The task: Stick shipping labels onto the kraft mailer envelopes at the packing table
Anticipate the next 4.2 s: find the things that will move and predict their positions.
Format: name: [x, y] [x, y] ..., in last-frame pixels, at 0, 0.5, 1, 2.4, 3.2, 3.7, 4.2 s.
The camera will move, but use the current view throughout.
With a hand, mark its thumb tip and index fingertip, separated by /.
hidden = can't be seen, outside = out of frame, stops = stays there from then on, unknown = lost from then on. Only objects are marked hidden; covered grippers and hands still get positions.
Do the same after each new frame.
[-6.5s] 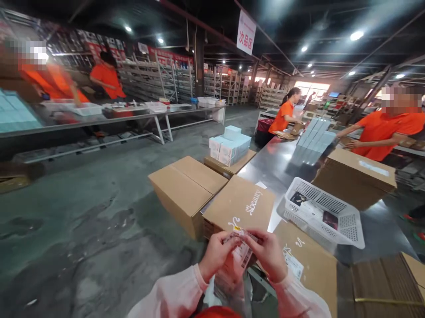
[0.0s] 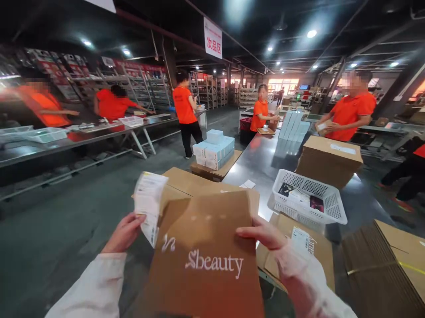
strip of shipping labels: [149, 203] [177, 214] hidden [207, 255] [212, 254] [190, 248] [213, 224]
flat kraft mailer: [206, 256] [225, 218] [227, 219] [219, 215] [219, 215] [219, 215] [247, 210]
white shipping label: hidden hidden hidden [207, 237] [223, 218] [217, 218] [242, 220]
left hand: [147, 219]/[147, 213] [175, 220]/[176, 219] unknown
right hand: [238, 233]/[231, 223] [224, 255]/[224, 266] [246, 203]/[255, 201] [214, 222]/[219, 224] [225, 202]/[229, 203] [210, 261]/[204, 245] unknown

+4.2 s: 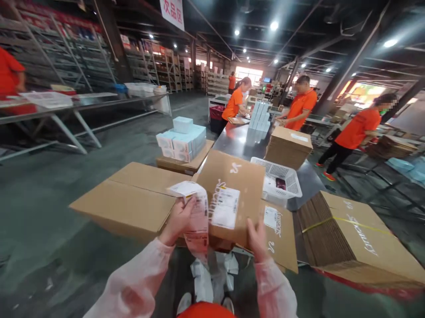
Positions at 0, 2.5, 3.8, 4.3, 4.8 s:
strip of shipping labels: [196, 216] [203, 218] hidden hidden [220, 253]
flat kraft mailer: hidden [206, 204] [206, 204] [213, 204] [263, 225]
left hand: [195, 197]/[196, 197] [204, 221]/[207, 220] unknown

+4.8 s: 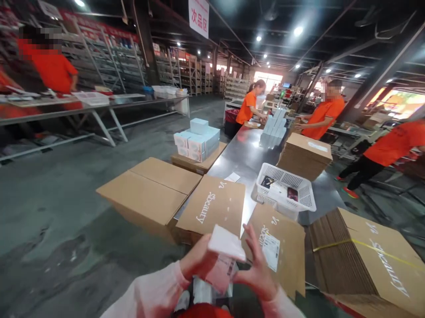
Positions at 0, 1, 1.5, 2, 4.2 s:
strip of shipping labels: [222, 258] [203, 245] [190, 251] [198, 208] [207, 215]
flat kraft mailer: [214, 208] [214, 208] [214, 208] [221, 208] [285, 245]
white shipping label: hidden [210, 231] [210, 207] [218, 212] [273, 242]
left hand: [228, 242]/[229, 246] [210, 235]/[209, 234] [186, 266]/[194, 265] [205, 195]/[206, 201] [208, 193]/[212, 201]
right hand: [240, 265]/[252, 229] [212, 216]/[213, 218] [203, 218]/[205, 202] [236, 221]/[245, 215] [257, 231]/[261, 223]

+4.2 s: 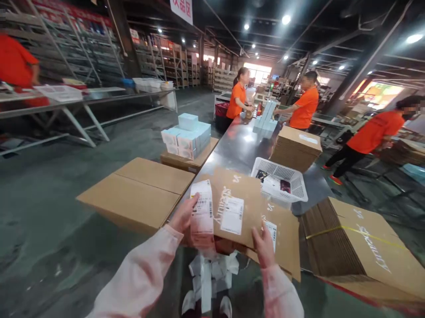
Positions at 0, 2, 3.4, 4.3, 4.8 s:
strip of shipping labels: [202, 216] [190, 233] [207, 256] [187, 265] [198, 246]
flat kraft mailer: [232, 208] [271, 235] hidden hidden hidden
flat kraft mailer: hidden [214, 213] [263, 231] stops
white shipping label: hidden hidden [208, 247] [213, 208] [214, 207]
left hand: [202, 193]/[207, 200] [194, 206]/[194, 208] [204, 239]/[195, 254] [176, 295]/[189, 286] unknown
right hand: [254, 227]/[257, 218] [226, 231]/[239, 224] [206, 242]/[206, 239] [207, 190]/[217, 182] [227, 219]/[236, 216]

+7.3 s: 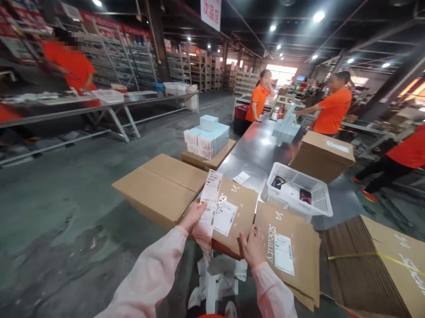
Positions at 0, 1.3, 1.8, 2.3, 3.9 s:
strip of shipping labels: [207, 210] [216, 251] [192, 268] [203, 219] [208, 266]
flat kraft mailer: [229, 215] [285, 244] [285, 244] [285, 244] hidden
flat kraft mailer: hidden [224, 212] [224, 212] [229, 215] [290, 236]
white shipping label: [224, 217] [285, 254] [285, 254] [285, 254] hidden
white shipping label: hidden [222, 229] [226, 212] [224, 219] [299, 246]
left hand: [214, 200]/[213, 205] [221, 245]/[221, 242] [192, 261]/[200, 261] [212, 209]/[211, 211] [204, 283]/[209, 283]
right hand: [242, 229]/[250, 223] [224, 213]/[225, 215] [207, 244]/[207, 222] [245, 228]/[249, 223] [221, 204]/[225, 196]

